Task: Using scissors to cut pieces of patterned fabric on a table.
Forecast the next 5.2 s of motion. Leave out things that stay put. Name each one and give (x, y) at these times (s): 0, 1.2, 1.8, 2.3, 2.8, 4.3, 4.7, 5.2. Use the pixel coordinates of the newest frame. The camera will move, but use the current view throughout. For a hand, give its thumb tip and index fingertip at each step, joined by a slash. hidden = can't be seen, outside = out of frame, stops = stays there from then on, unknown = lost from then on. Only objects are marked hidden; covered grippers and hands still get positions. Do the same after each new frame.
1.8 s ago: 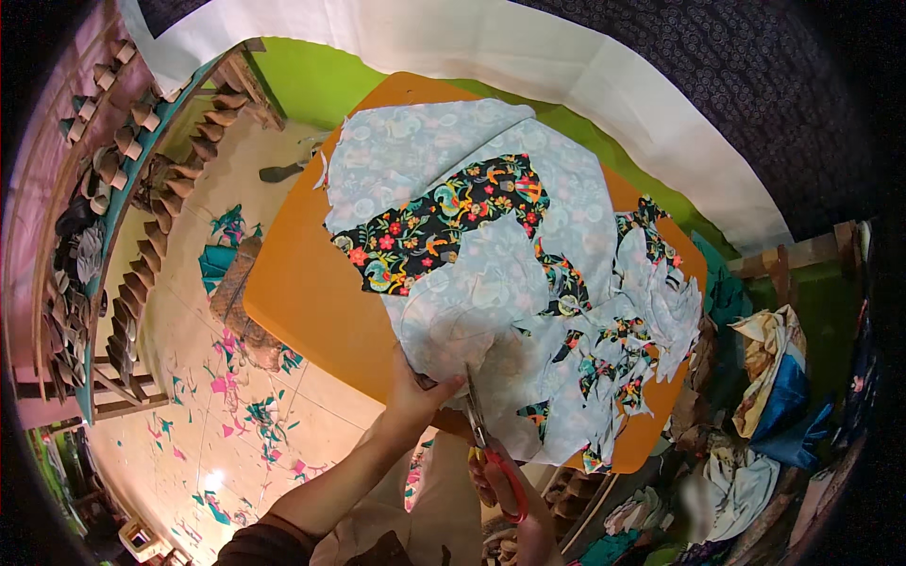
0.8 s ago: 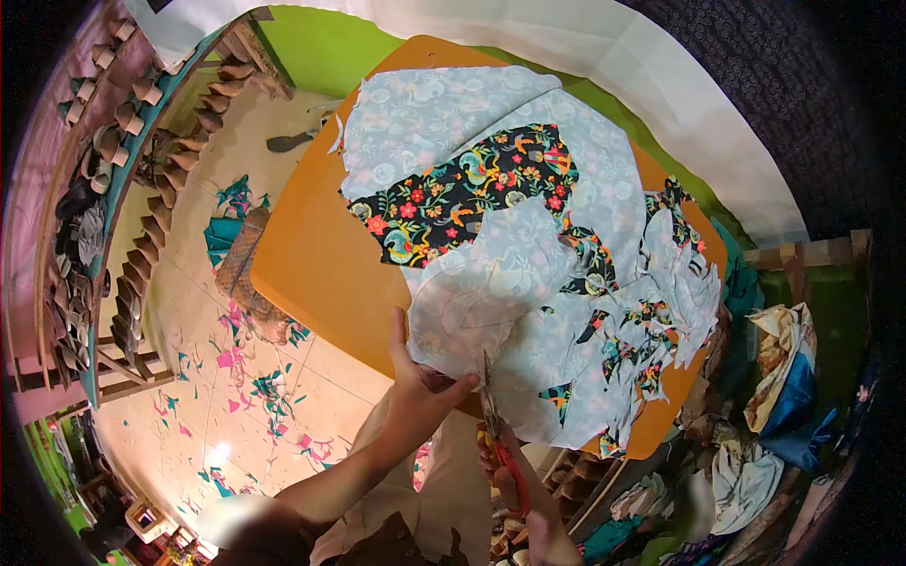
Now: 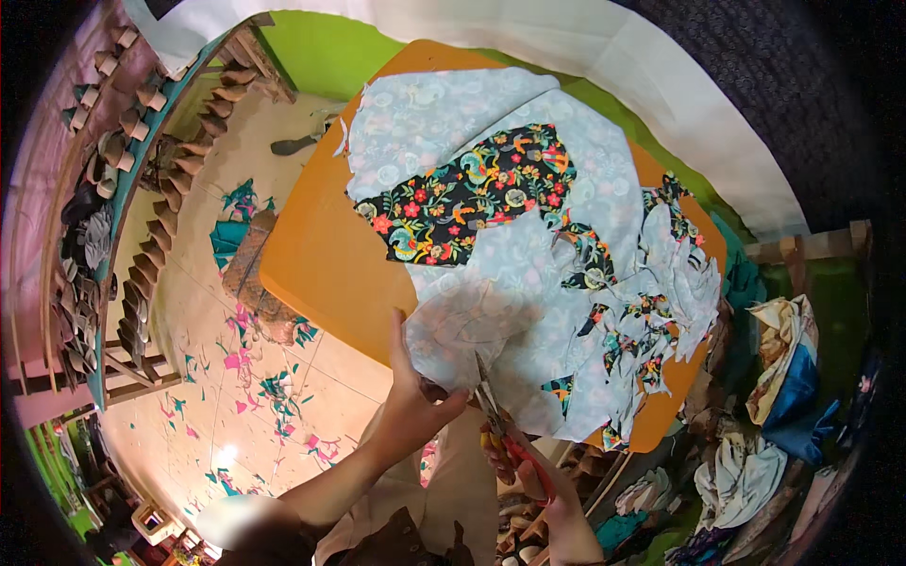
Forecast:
scissors with red and yellow handles: (500, 422) (707, 363) (700, 378) (656, 435) (673, 441) (677, 452) (665, 450) (676, 458)
large floral fabric sheet with pale reverse: (491, 238) (605, 244) (617, 257) (643, 278) (656, 289) (651, 281) (650, 281) (636, 280)
left hand: (463, 393)/(397, 310) (648, 402)/(607, 341) (647, 376)/(646, 373) (670, 329)/(671, 316) (670, 322)/(686, 312) (678, 402)/(660, 378) (668, 415)/(657, 392) (661, 437)/(648, 381)
right hand: (523, 440)/(492, 436) (689, 362)/(698, 335) (693, 385)/(689, 360) (665, 448)/(639, 430) (673, 466)/(653, 429) (695, 468)/(653, 436) (690, 454)/(637, 446) (705, 472)/(649, 459)

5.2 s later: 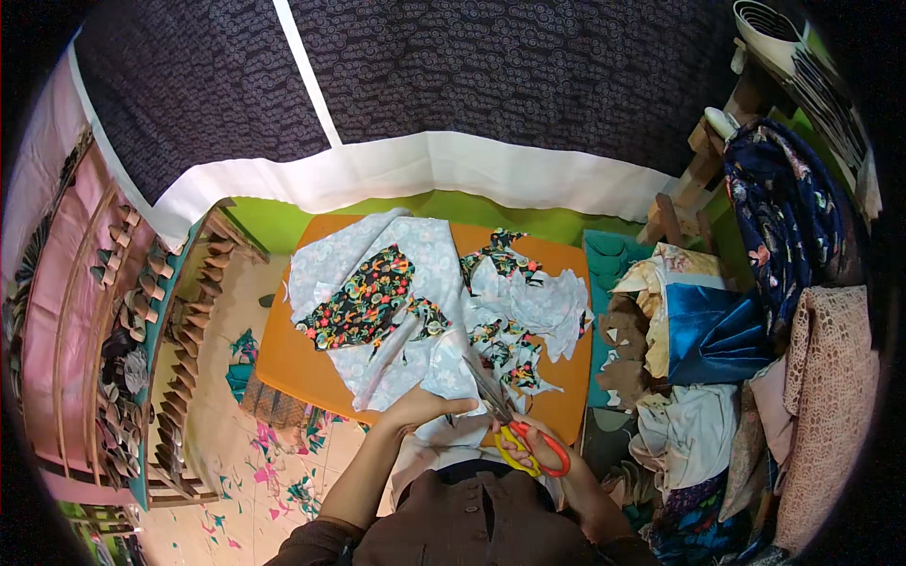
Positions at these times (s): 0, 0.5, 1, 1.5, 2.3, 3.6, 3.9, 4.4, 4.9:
scissors with red and yellow handles: (510, 422) (516, 416) (506, 404) (534, 394) (553, 360) (541, 406) (537, 398) stops
left hand: (477, 406)/(471, 374) (477, 404)/(476, 390) (507, 377)/(497, 359) (468, 350)/(496, 351) (480, 362)/(499, 363) (486, 339)/(474, 316) (500, 362)/(483, 316) (492, 365)/(473, 313) (501, 374)/(484, 314)
right hand: (537, 425)/(497, 431) (546, 412)/(501, 423) (530, 390)/(487, 408) (546, 380)/(518, 399) (525, 370)/(532, 343) (548, 421)/(525, 410) (550, 409)/(521, 397) (545, 406)/(524, 407) (569, 413)/(517, 401)

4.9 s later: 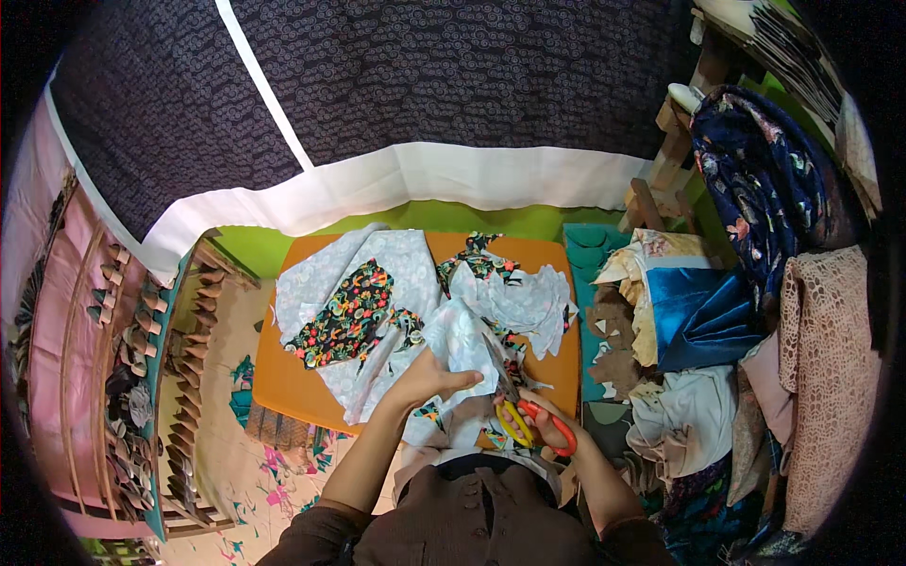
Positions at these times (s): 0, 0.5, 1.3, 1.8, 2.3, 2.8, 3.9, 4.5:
left hand: (479, 379)/(459, 321) (482, 372)/(469, 329) (488, 380)/(477, 340) (490, 386)/(483, 348) (501, 393)/(490, 346) (499, 401)/(490, 371) (465, 369)/(472, 360) (478, 360)/(469, 374)
right hand: (549, 413)/(500, 404) (560, 424)/(501, 407) (560, 419)/(505, 412) (554, 421)/(505, 415) (554, 409)/(508, 416) (551, 408)/(519, 425) (514, 414)/(502, 410) (516, 413)/(495, 411)

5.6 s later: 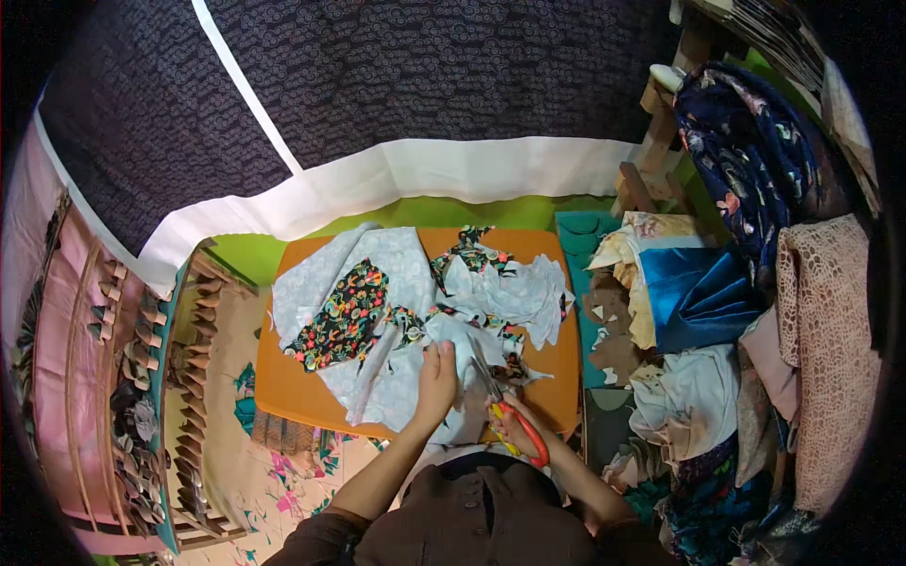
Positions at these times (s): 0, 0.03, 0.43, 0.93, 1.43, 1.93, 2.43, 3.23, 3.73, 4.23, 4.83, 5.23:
scissors with red and yellow handles: (501, 406) (501, 406) (501, 401) (501, 400) (501, 402) (472, 404) (449, 394) (441, 402) (445, 406) (452, 404) (432, 401) (425, 403)
large floral fabric sheet with pale reverse: (388, 327) (388, 327) (391, 324) (390, 324) (389, 325) (379, 322) (371, 318) stops
left hand: (448, 342)/(450, 354) (452, 344)/(453, 352) (474, 351)/(465, 362) (474, 348)/(466, 356) (451, 337)/(447, 358) (431, 352)/(429, 355) (414, 349)/(413, 344) (409, 355)/(413, 344) (420, 362)/(417, 336) (411, 360)/(415, 347) (405, 347)/(403, 362) (404, 361)/(395, 373)
right hand: (502, 410)/(486, 408) (503, 411)/(487, 407) (514, 402)/(487, 404) (516, 400)/(488, 402) (497, 410)/(491, 403) (487, 403)/(458, 406) (466, 398)/(438, 402) (453, 405)/(429, 406) (467, 409)/(432, 408) (470, 401)/(440, 412) (433, 403)/(422, 408) (434, 402)/(416, 409)

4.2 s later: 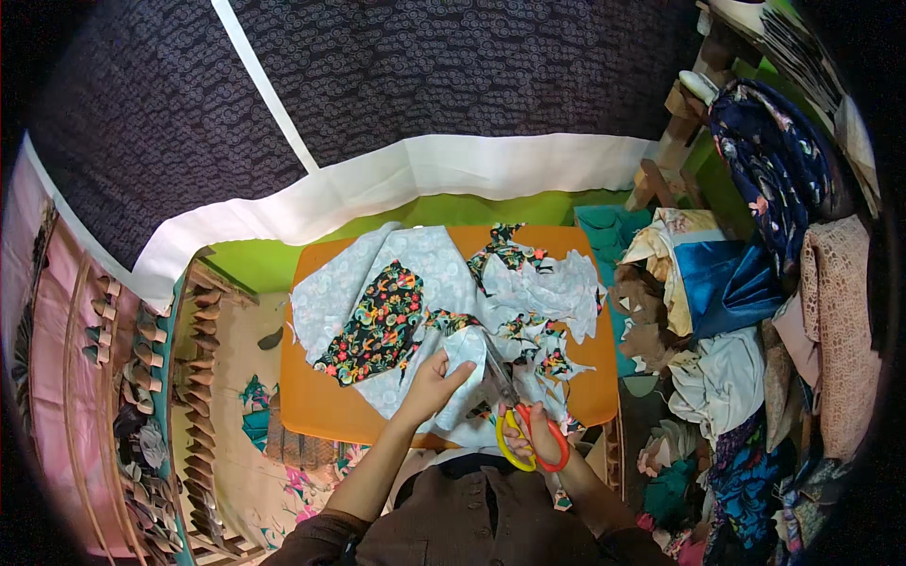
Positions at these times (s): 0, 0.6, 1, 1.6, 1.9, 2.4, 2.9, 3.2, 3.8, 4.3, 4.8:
scissors with red and yellow handles: (515, 406) (497, 406) (491, 408) (496, 400) (504, 396) (518, 368) (500, 374) (513, 325) (484, 313) (483, 310) (516, 369)
small pale floral fabric cutout: hidden hidden hidden hidden hidden (439, 365) (456, 349) (458, 340) (505, 369) (504, 379) (445, 321)
left hand: (470, 366)/(471, 352) (465, 353)/(461, 368) (464, 368)/(453, 381) (464, 382)/(452, 387) (464, 381)/(449, 387) (446, 353)/(458, 365) (426, 332)/(455, 321) (432, 342)/(447, 340) (498, 388)/(504, 393) (513, 392)/(519, 388) (449, 335)/(449, 323)
right hand: (536, 400)/(501, 415) (501, 407)/(485, 413) (503, 407)/(478, 416) (514, 401)/(486, 409) (530, 397)/(496, 408) (524, 369)/(510, 379) (497, 359)/(475, 367) (494, 332)/(498, 318) (487, 347)/(474, 322) (480, 342)/(475, 316) (505, 388)/(503, 371)

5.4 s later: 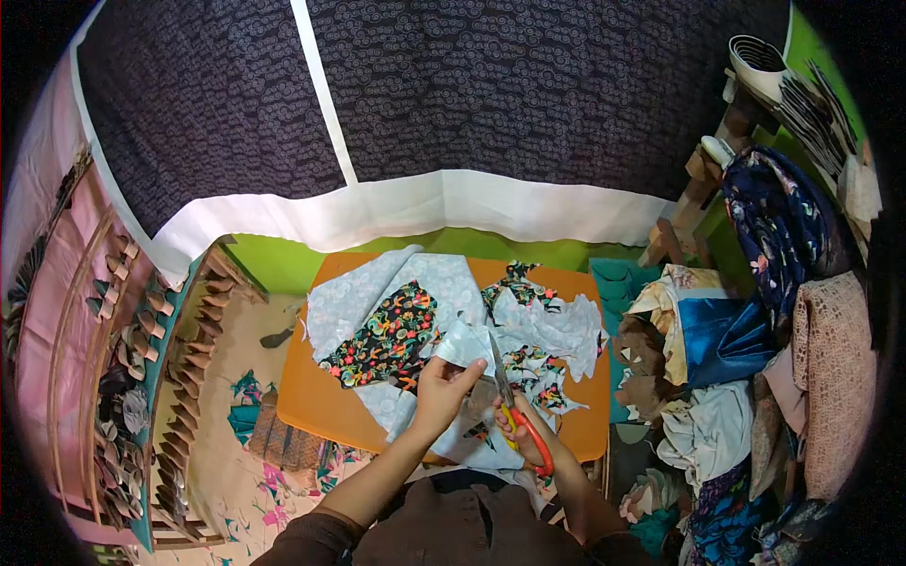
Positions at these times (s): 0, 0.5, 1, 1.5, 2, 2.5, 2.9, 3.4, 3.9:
scissors with red and yellow handles: (511, 408) (513, 412) (514, 415) (517, 417) (524, 419) (523, 418) (528, 420) (534, 420) (538, 423)
small pale floral fabric cutout: (466, 344) (461, 342) (457, 343) (467, 347) (472, 345) (470, 347) (483, 349) (493, 347) (494, 350)
left hand: (483, 362)/(475, 349) (479, 360)/(469, 348) (476, 362)/(467, 348) (487, 371)/(478, 356) (491, 377)/(480, 370) (492, 379)/(482, 367) (501, 387)/(491, 371) (512, 396)/(505, 364) (510, 398)/(502, 376)
right hand: (522, 417)/(495, 400) (516, 419)/(495, 404) (528, 422)/(497, 416) (542, 416)/(502, 414) (542, 435)/(508, 421) (545, 430)/(510, 424) (555, 426)/(514, 423) (563, 435)/(519, 420) (562, 429)/(524, 424)

